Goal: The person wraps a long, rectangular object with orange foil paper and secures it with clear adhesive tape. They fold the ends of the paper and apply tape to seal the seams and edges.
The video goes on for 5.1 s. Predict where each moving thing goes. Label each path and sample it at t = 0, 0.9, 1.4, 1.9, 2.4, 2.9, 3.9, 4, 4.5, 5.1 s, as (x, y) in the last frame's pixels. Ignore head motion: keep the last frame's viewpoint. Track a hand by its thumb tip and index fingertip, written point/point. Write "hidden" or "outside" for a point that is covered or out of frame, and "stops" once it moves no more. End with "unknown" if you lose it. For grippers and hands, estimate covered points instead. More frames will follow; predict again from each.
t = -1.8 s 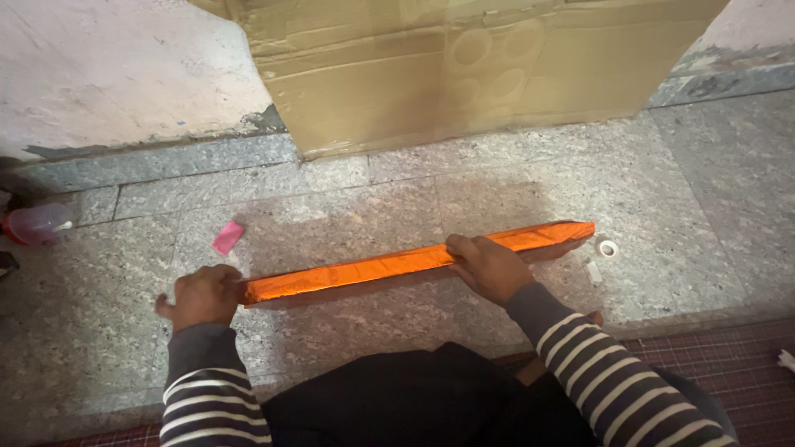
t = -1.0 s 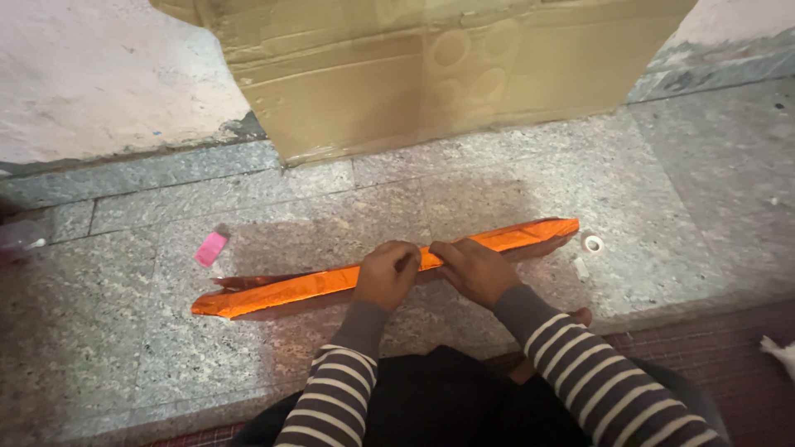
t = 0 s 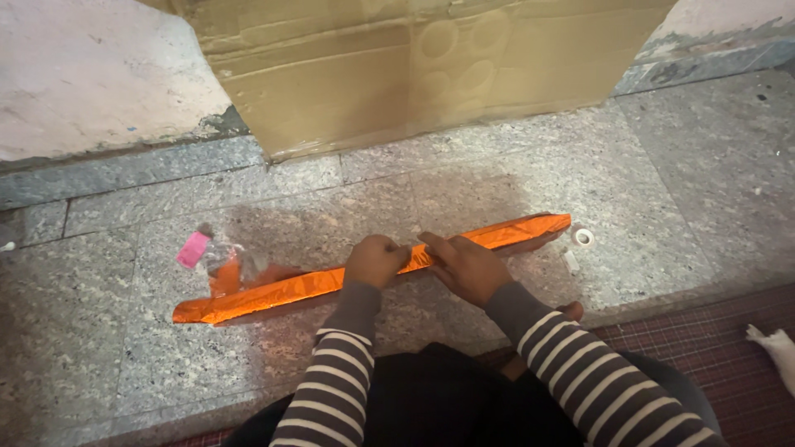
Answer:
left hand: (406, 252)/(398, 257) (407, 249)/(398, 256) (408, 250)/(399, 256) (406, 249)/(399, 256) (408, 248)/(403, 251) (408, 248)/(401, 252) (412, 249)/(386, 256) stops
right hand: (431, 270)/(426, 234) (431, 270)/(425, 240) (432, 269)/(425, 240) (432, 269)/(425, 239) (431, 269)/(424, 241) (432, 269)/(424, 242) (428, 268)/(415, 252) (429, 268)/(414, 250) (431, 271)/(425, 262) (438, 270)/(419, 258)

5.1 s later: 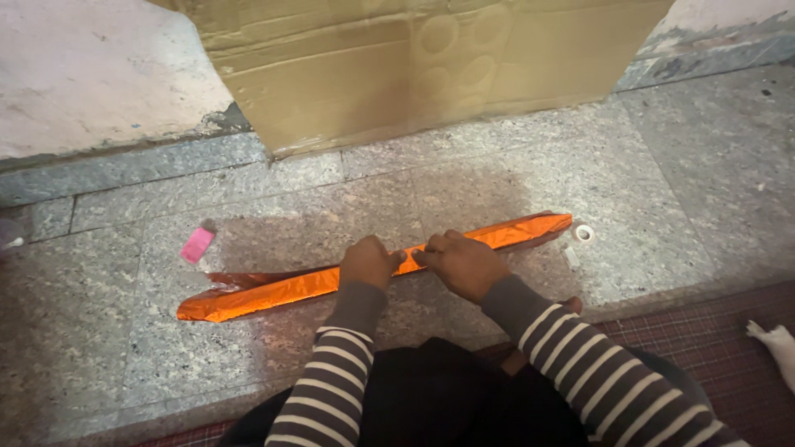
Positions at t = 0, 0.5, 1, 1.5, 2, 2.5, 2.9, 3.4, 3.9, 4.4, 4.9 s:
long box wrapped in orange foil: (376, 267) (378, 269) (376, 270) (378, 273) (383, 267) (404, 247) (422, 237) (409, 235) (411, 233) (418, 235) (414, 231)
left hand: (405, 256)/(382, 257) (396, 246)/(382, 260) (401, 257)/(379, 259) (404, 282)/(405, 239) (325, 300)/(322, 273) (278, 274)/(271, 266) (256, 281)/(253, 280) (226, 292)/(222, 286) (225, 281)/(199, 270) (318, 266)/(322, 258) (296, 276)/(296, 273)
right hand: (437, 268)/(418, 256) (436, 269)/(413, 256) (434, 266)/(420, 258) (434, 278)/(416, 246) (430, 266)/(422, 259) (470, 230)/(445, 211) (477, 222)/(460, 205) (456, 225)/(443, 211) (456, 228)/(446, 210) (359, 286)/(346, 248) (343, 269)/(329, 260)

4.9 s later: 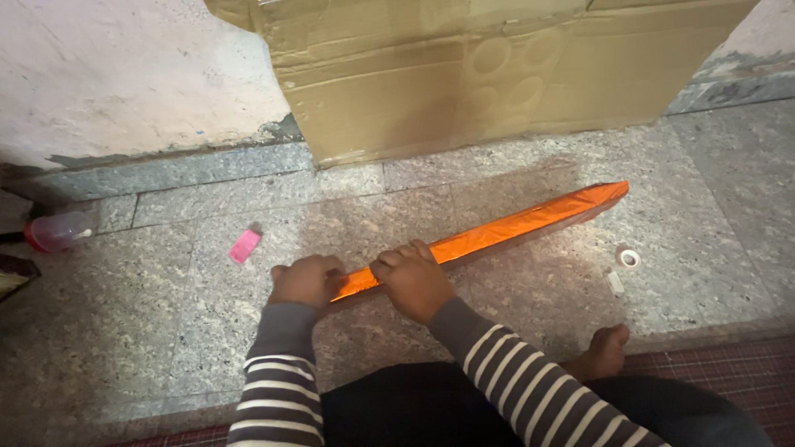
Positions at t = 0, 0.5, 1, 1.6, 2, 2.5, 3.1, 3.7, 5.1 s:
small roll of clear tape: (629, 258) (629, 258) (629, 258) (629, 258) (629, 258) (629, 258) (629, 258) (629, 258) (504, 291)
left hand: (342, 282)/(341, 279) (329, 287)/(323, 276) (322, 282)/(324, 283) (285, 285)/(282, 293) (290, 289)/(269, 267) (327, 303)/(332, 288) (330, 302)/(330, 287) (331, 305)/(324, 293) (493, 335)/(453, 260)
right hand: (389, 279)/(375, 269) (386, 279)/(371, 271) (375, 280)/(364, 265) (380, 280)/(371, 272) (379, 280)/(371, 274) (375, 287)/(356, 267) (364, 290)/(352, 274) (624, 245)/(628, 237) (525, 316)/(516, 301)

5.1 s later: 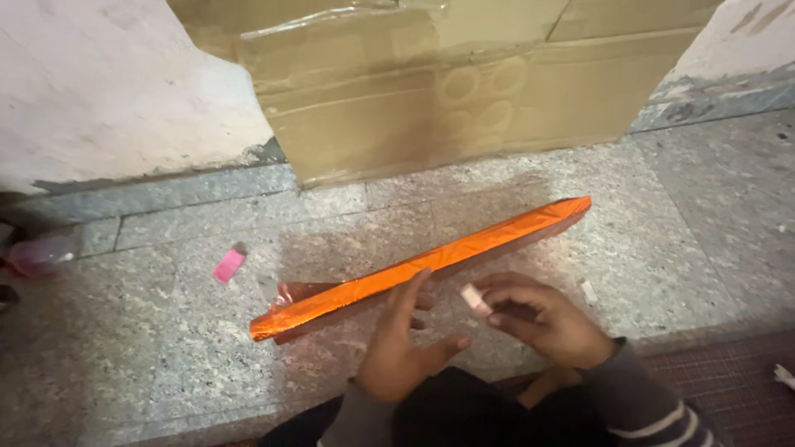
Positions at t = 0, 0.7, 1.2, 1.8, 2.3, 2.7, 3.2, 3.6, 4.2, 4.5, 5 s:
small roll of clear tape: (475, 300) (461, 328) (459, 326) (470, 335) (455, 342) (444, 348) (443, 369) (444, 371) (458, 391) stops
small razor blade: (589, 292) (589, 292) (589, 292) (589, 292) (589, 292) (589, 292) (589, 292) (586, 293) (442, 338) (437, 348) (437, 355)
left hand: (463, 343)/(425, 273) (446, 334)/(445, 324) (443, 332)/(440, 329) (431, 336)/(427, 338) (462, 353)/(431, 325) (455, 356)/(429, 326) (452, 376)/(433, 339) (453, 382)/(436, 340) (465, 391)/(439, 350) (467, 394)/(441, 348) (469, 390)/(446, 350)
right hand: (494, 324)/(485, 310) (476, 350)/(458, 336) (463, 343)/(464, 341) (461, 342)/(481, 345) (463, 359)/(457, 355) (500, 331)/(487, 307) (598, 295)/(603, 301) (583, 297)/(598, 292) (474, 358)/(461, 348) (465, 371)/(451, 363) (465, 379)/(450, 367)

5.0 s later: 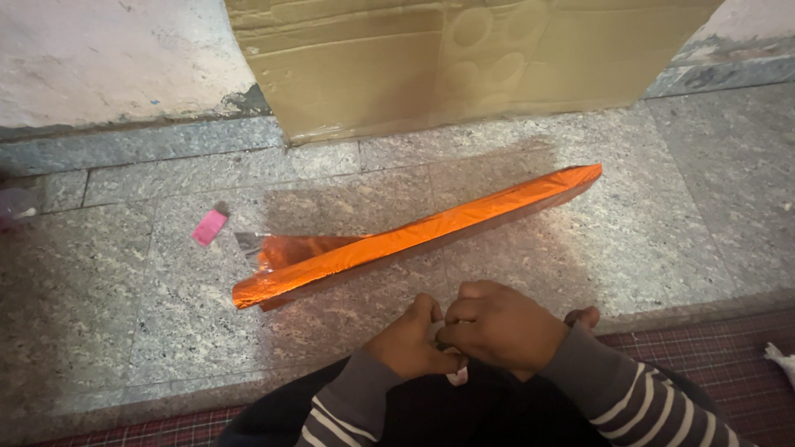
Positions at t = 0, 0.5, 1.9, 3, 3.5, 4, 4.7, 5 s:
small roll of clear tape: (456, 369) (451, 365) (452, 295) (459, 294) (483, 275) (587, 242) (596, 234) (596, 234)
small razor blade: (439, 335) (465, 311) (589, 267) stops
left hand: (463, 363)/(439, 321) (456, 360)/(436, 323) (461, 311)/(413, 248) (438, 298)/(430, 268) (438, 294)/(423, 262) (429, 294)/(409, 259) (425, 292)/(425, 276) (426, 291)/(421, 277)
right hand: (460, 353)/(445, 341) (482, 332)/(468, 322) (483, 322)/(462, 292) (466, 319)/(462, 301) (486, 298)/(483, 282) (587, 251)/(590, 243) (515, 228)/(500, 208) (435, 282)/(425, 266)

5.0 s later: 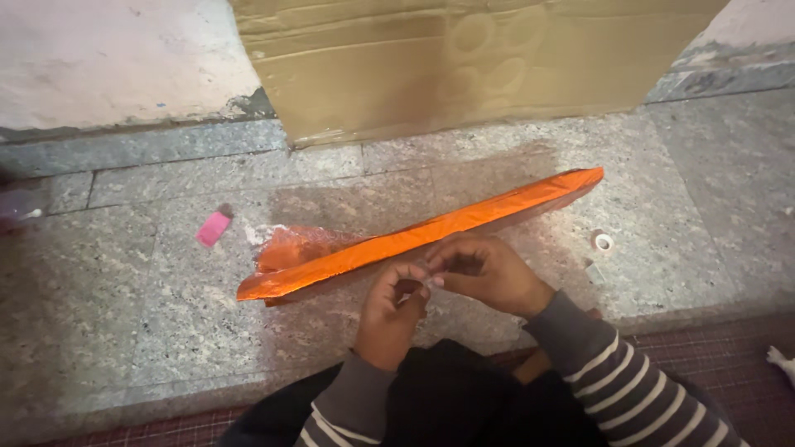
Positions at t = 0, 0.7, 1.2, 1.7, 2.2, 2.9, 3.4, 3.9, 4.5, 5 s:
long box wrapped in orange foil: (424, 233) (416, 233) (420, 229) (425, 226) (431, 222) (433, 219) (439, 215) stops
left hand: (427, 293)/(422, 278) (338, 248)/(338, 210) (334, 250)/(335, 251) (309, 284)/(305, 265) (301, 282)/(290, 238) (313, 278)/(308, 242) (311, 267)/(319, 250) (321, 272)/(313, 238) (309, 254)/(305, 225) (307, 278)/(304, 245)
right hand: (436, 283)/(426, 268) (413, 273)/(412, 234) (365, 263)/(352, 219) (366, 258)/(348, 229) (380, 248)/(358, 225) (385, 247)/(362, 226) (355, 230)/(356, 208) (335, 232)/(333, 236) (338, 239)/(335, 242) (333, 242)/(330, 245)

